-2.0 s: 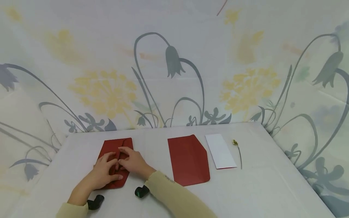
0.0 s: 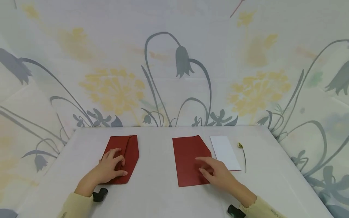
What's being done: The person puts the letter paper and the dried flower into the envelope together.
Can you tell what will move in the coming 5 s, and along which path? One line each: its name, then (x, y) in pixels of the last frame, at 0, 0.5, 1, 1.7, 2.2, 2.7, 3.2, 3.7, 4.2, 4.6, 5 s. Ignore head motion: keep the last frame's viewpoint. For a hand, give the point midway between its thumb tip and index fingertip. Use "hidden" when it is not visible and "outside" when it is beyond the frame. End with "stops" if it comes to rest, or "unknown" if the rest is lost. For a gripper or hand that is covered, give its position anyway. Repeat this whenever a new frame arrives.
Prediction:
left hand: (127, 169) (129, 163) (142, 164) (173, 171) (183, 165) (189, 166) (190, 168) (197, 165) (199, 167) stops
right hand: (199, 164) (212, 167) (215, 168) (214, 171) (214, 173) (212, 176) (208, 177) stops

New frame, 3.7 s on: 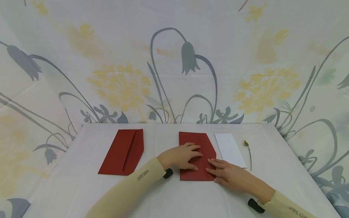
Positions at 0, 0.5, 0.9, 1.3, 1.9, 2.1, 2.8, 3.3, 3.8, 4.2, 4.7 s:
right hand: (212, 175) (212, 175) (212, 175) (212, 175) (212, 175) (212, 174) (227, 163) (242, 150) (238, 149) stops

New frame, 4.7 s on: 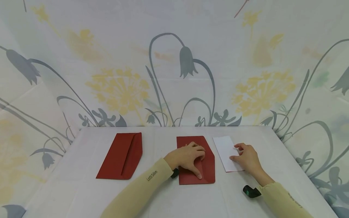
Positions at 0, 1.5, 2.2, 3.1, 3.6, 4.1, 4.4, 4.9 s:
white letter paper: (228, 154) (229, 150) (220, 149) (214, 158) (212, 158) stops
right hand: (234, 152) (236, 151) (227, 154) (220, 160) (218, 160) (215, 157) stops

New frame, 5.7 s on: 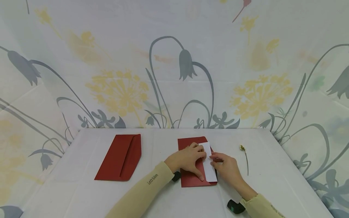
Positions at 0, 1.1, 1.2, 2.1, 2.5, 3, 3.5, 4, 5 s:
right hand: (212, 159) (209, 160) (209, 160) (207, 158) (207, 156) (206, 157) (210, 162) (209, 167) (215, 162)

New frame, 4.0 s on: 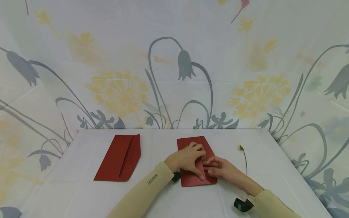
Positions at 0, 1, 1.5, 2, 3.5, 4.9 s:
right hand: (208, 167) (214, 162) (227, 158) (246, 154) (246, 160) (246, 157)

